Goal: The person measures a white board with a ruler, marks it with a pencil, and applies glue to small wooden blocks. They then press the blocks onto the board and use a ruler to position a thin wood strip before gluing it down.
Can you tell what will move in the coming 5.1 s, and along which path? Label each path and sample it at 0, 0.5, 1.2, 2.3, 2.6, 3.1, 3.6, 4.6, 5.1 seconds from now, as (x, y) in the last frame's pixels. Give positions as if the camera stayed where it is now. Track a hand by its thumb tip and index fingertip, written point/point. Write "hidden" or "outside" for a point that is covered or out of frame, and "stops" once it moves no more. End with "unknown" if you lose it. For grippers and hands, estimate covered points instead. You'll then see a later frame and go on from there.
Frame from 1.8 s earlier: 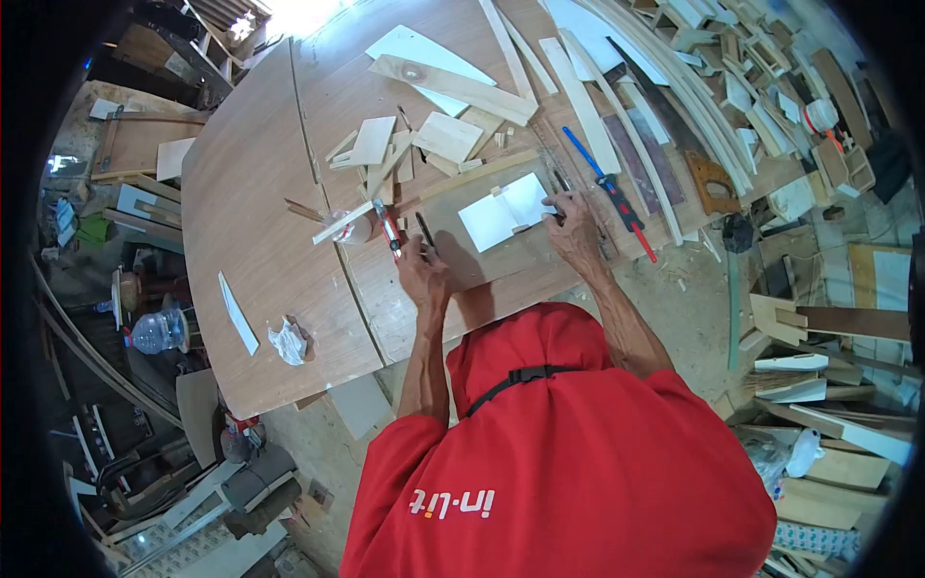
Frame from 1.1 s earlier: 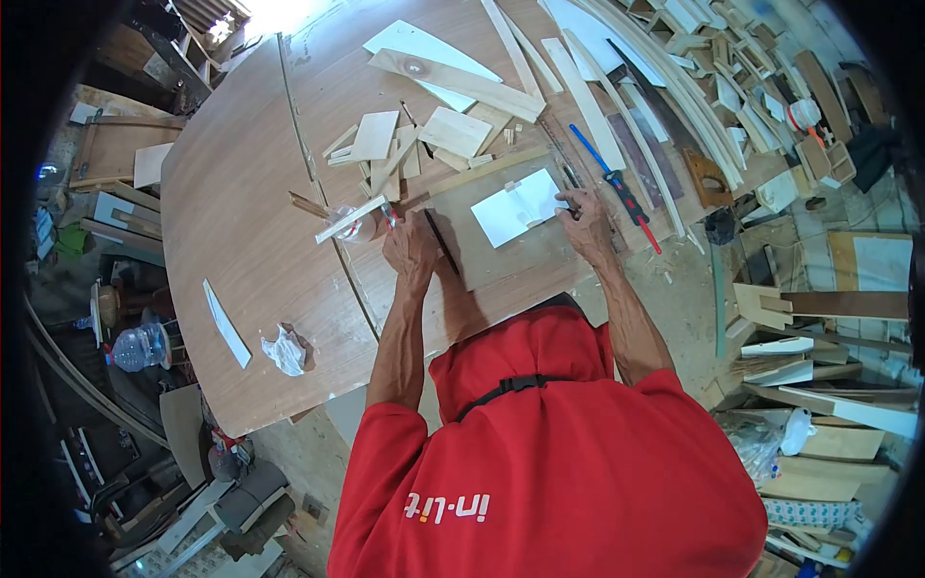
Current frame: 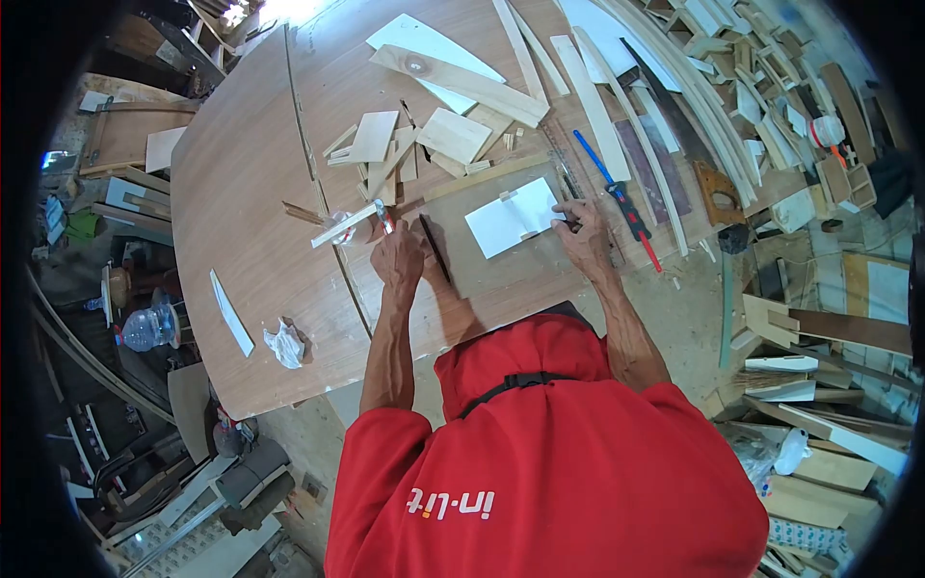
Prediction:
left hand: (409, 237)/(405, 225) (419, 249)/(414, 238) (480, 223)/(477, 207) (488, 221)/(478, 201) (487, 223)/(480, 201) (485, 218)/(480, 202) (487, 219)/(482, 202) (481, 216)/(461, 180) (482, 214)/(464, 181)

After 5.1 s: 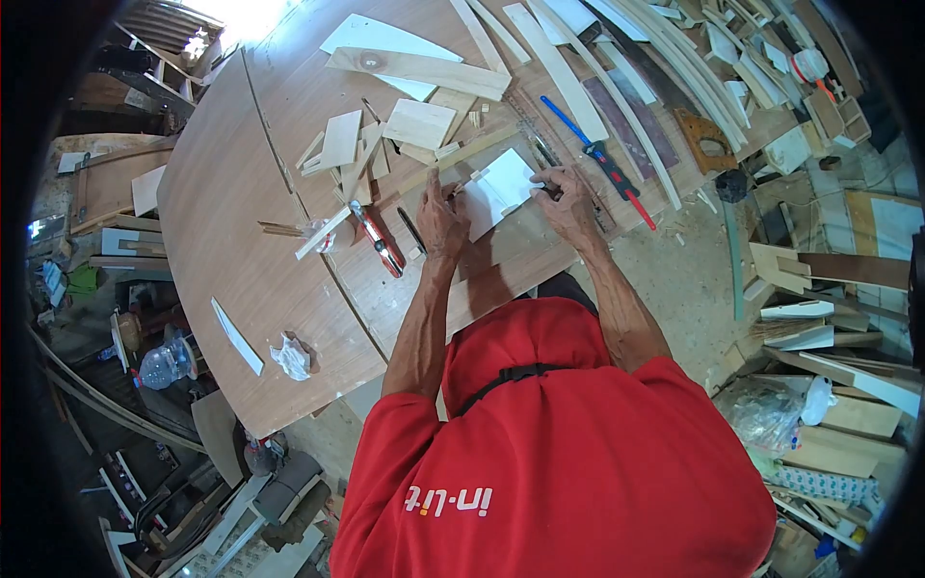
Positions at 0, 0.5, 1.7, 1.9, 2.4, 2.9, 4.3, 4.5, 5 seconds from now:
left hand: (458, 197)/(434, 167) (457, 198)/(447, 174) (458, 202)/(439, 170) (457, 204)/(437, 170) (458, 203)/(434, 171) (457, 204)/(438, 171) (460, 205)/(447, 174) (458, 202)/(454, 178) (461, 198)/(455, 182)

